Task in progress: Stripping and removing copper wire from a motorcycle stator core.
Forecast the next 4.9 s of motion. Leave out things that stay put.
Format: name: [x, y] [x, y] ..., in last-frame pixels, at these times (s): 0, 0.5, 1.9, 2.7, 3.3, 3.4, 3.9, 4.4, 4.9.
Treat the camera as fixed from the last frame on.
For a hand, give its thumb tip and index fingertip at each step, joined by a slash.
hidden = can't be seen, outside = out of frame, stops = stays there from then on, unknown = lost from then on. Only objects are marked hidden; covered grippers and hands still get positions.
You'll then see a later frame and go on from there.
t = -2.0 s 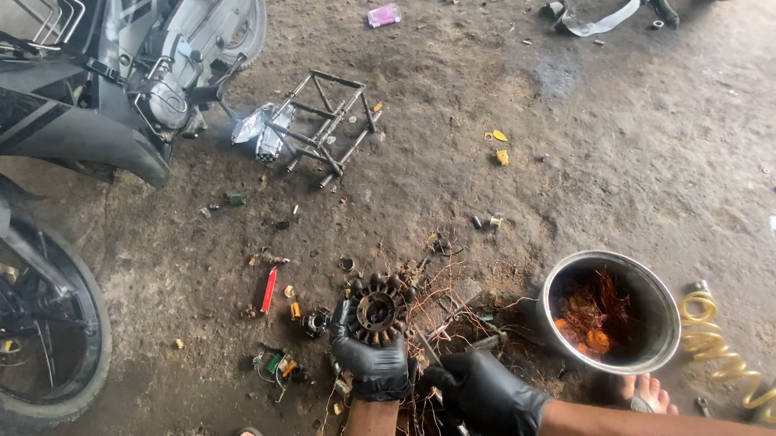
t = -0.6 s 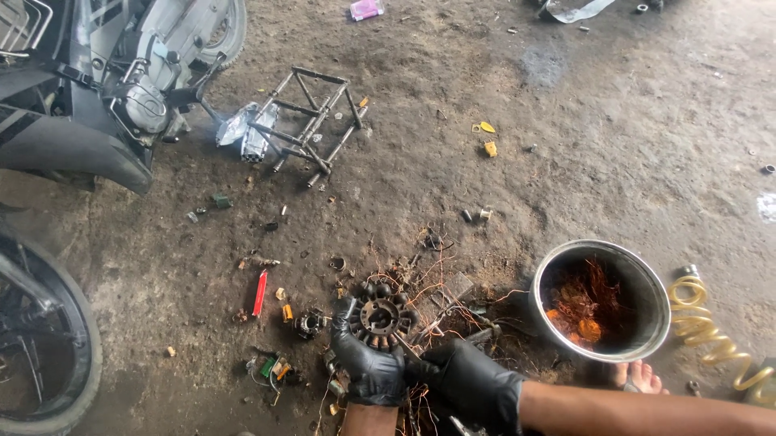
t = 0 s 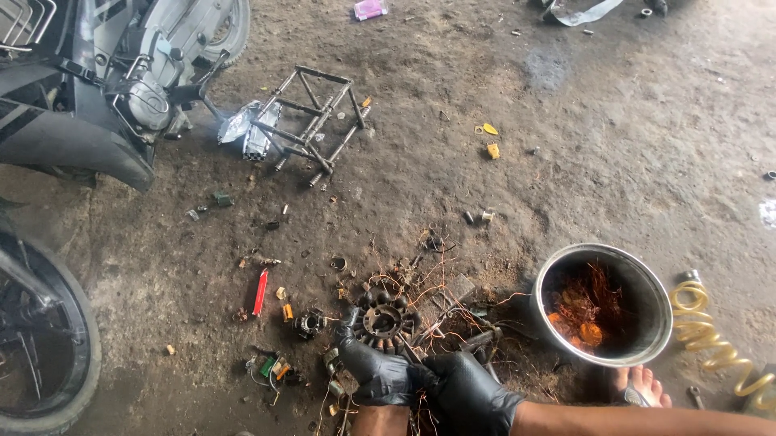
round motorcycle stator core: [384, 321] [386, 318] [390, 325] [385, 318] [390, 321] [392, 320] [397, 320] [405, 323] [413, 330]
small steel knife: [413, 355] [423, 358] [426, 358] [420, 372] [421, 373] [421, 372] [435, 350] [442, 366] [446, 368]
left hand: [352, 305]/[372, 290] [354, 307]/[370, 291] [377, 313]/[393, 301] [355, 361]/[364, 341] [357, 313]/[372, 286] [361, 317]/[380, 291] [366, 315]/[378, 305] [376, 300]/[403, 292] [378, 296]/[417, 296]
right hand: [418, 374]/[413, 381] [433, 380]/[425, 383] [444, 390]/[436, 389] [434, 401]/[431, 402] [431, 395]/[428, 397] [432, 400]/[431, 402] [458, 390]/[461, 393] [470, 376]/[467, 405] [476, 394]/[487, 394]

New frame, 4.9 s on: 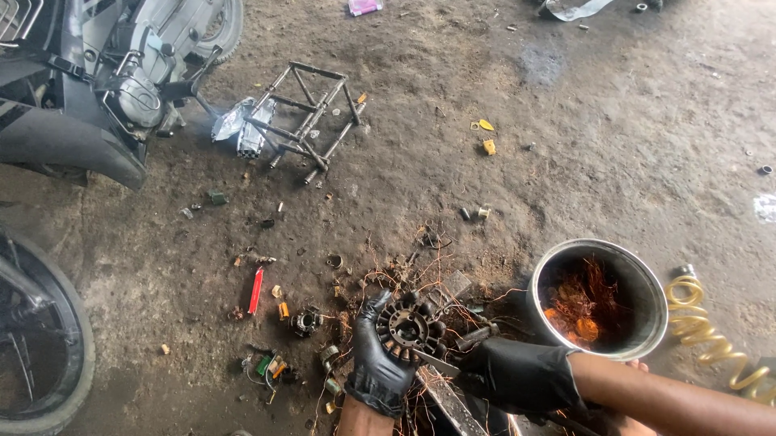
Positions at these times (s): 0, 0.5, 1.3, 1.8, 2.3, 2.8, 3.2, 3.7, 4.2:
small steel knife: [441, 366] [438, 368] [438, 373] [435, 369] [433, 367] [447, 362] [446, 360] [452, 357] [442, 347]
left hand: [372, 294]/[411, 294] [390, 299]/[411, 301] [376, 306]/[396, 293] [367, 305]/[386, 297] [359, 306]/[380, 288] [367, 304]/[387, 298] [373, 305]/[393, 297] [384, 302]/[409, 293] [375, 305]/[401, 296]
right hand: [471, 391]/[482, 391] [456, 389]/[463, 395] [450, 391]/[458, 393] [456, 398]/[453, 404] [461, 410]/[449, 373] [471, 389]/[471, 390] [473, 389]/[462, 382] [481, 394]/[476, 386] [469, 379]/[458, 363]

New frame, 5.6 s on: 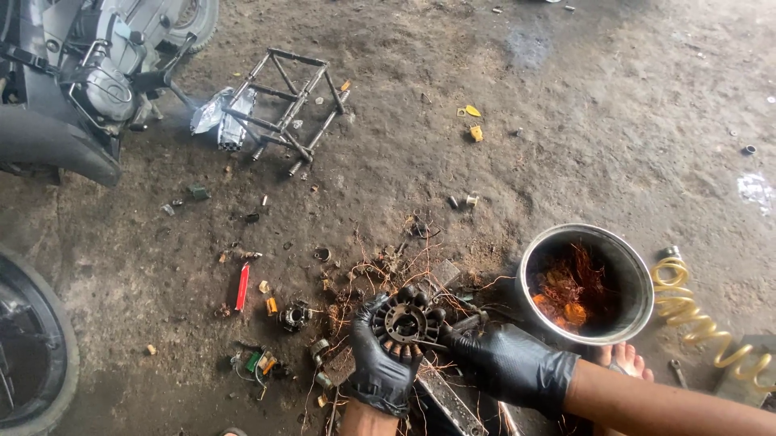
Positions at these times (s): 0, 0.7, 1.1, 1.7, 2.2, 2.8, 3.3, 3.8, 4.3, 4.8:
round motorcycle stator core: [406, 323] [421, 339] [418, 352] [423, 361] [422, 366] [423, 362] [420, 356] [411, 340] [417, 341] [417, 349]
small steel knife: [434, 346] [443, 363] [438, 372] [433, 382] [428, 388] [430, 384] [430, 380] [441, 365] [439, 361] [431, 373]
left hand: [379, 300]/[400, 301] [401, 301]/[429, 303] [406, 319]/[437, 320] [428, 334]/[445, 333] [433, 343]/[444, 342] [425, 332]/[444, 333] [416, 327]/[441, 332] [390, 304]/[405, 309] [404, 304]/[430, 307] [412, 315]/[433, 320]
right hand: [465, 365]/[434, 340] [462, 384]/[449, 385] [467, 387]/[446, 390] [460, 391]/[434, 383] [431, 376]/[414, 383] [453, 394]/[434, 380] [450, 386]/[432, 375] [471, 363]/[470, 387] [464, 367]/[462, 374] [450, 376]/[438, 367]

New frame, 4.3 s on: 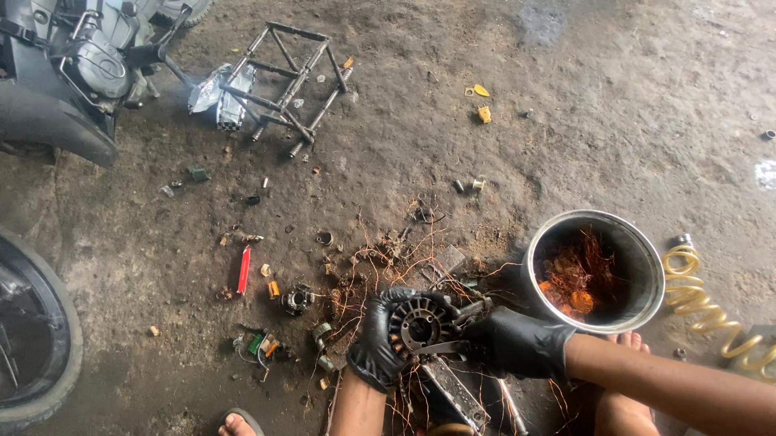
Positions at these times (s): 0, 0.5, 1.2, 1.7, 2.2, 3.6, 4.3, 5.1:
round motorcycle stator core: [420, 328] [420, 336] [422, 335] [418, 321] [407, 311] [403, 314] [424, 318] [403, 314]
small steel knife: [441, 348] [434, 360] [436, 361] [437, 352] [433, 345] [439, 351] [446, 344] [453, 320]
left hand: [407, 290]/[433, 294] [415, 302]/[436, 308] [411, 297]/[440, 301] [396, 290]/[420, 284] [376, 293]/[398, 278] [368, 302]/[393, 280] [407, 309]/[424, 291] [373, 302]/[391, 282]
right hand: [467, 354]/[465, 361] [452, 363]/[441, 354] [447, 364]/[453, 366] [450, 352]/[472, 391] [445, 348]/[462, 391] [446, 355]/[451, 384] [459, 359]/[445, 364] [470, 367]/[450, 337]

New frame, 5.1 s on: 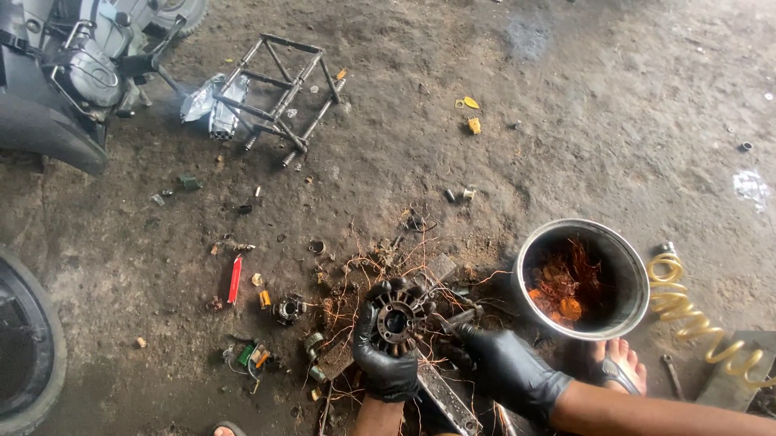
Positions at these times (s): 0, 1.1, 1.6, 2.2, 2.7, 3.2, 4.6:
round motorcycle stator core: [396, 320] [410, 317] [398, 315] [402, 318] [369, 311] [382, 310] [337, 307]
small steel knife: [446, 326] [433, 354] [419, 347] [424, 334] [449, 310] [407, 367] [452, 350]
left hand: [366, 308]/[385, 288] [375, 306]/[395, 285] [370, 320]/[382, 295] [381, 310]/[384, 293] [342, 309]/[357, 288] [352, 296]/[368, 281] [314, 300]/[325, 279]
right hand: [463, 373]/[443, 342] [450, 341]/[443, 337] [441, 333]/[458, 371] [440, 349]/[449, 334] [462, 295]/[452, 319] [431, 356]/[423, 367] [467, 329]/[457, 338]

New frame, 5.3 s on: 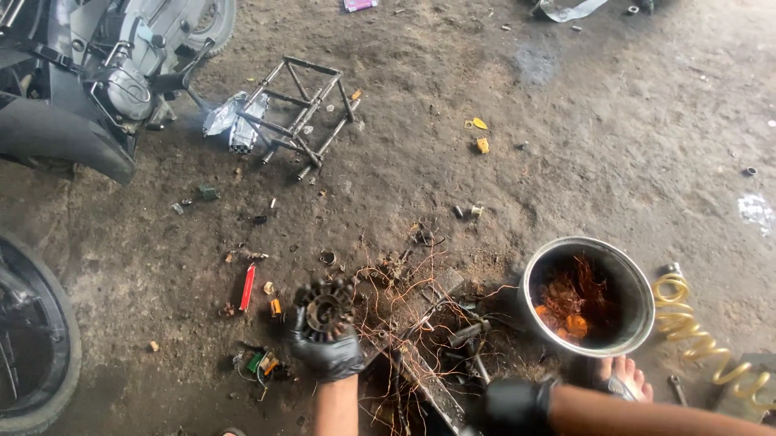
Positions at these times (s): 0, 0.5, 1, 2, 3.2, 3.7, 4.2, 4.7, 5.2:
round motorcycle stator core: [326, 311] [362, 318] [360, 312] [335, 304] [392, 311] [370, 308] [370, 305] [388, 308] [378, 303]
small steel knife: [426, 334] [401, 316] [426, 356] [456, 370] [429, 350] [452, 397] [446, 365] [439, 339] [455, 348]
left hand: [297, 308]/[307, 283] [327, 311]/[342, 286] [328, 306]/[344, 283] [314, 302]/[325, 280] [363, 298]/[375, 280] [340, 305]/[348, 284] [342, 300]/[351, 279] [358, 298]/[369, 275] [351, 298]/[358, 276]
right hand: [474, 368]/[502, 366] [408, 327]/[392, 323] [439, 348]/[421, 341] [455, 373]/[461, 363] [433, 360]/[430, 357] [462, 393]/[444, 385] [454, 369]/[480, 367] [449, 329]/[434, 331] [455, 354]/[452, 349]

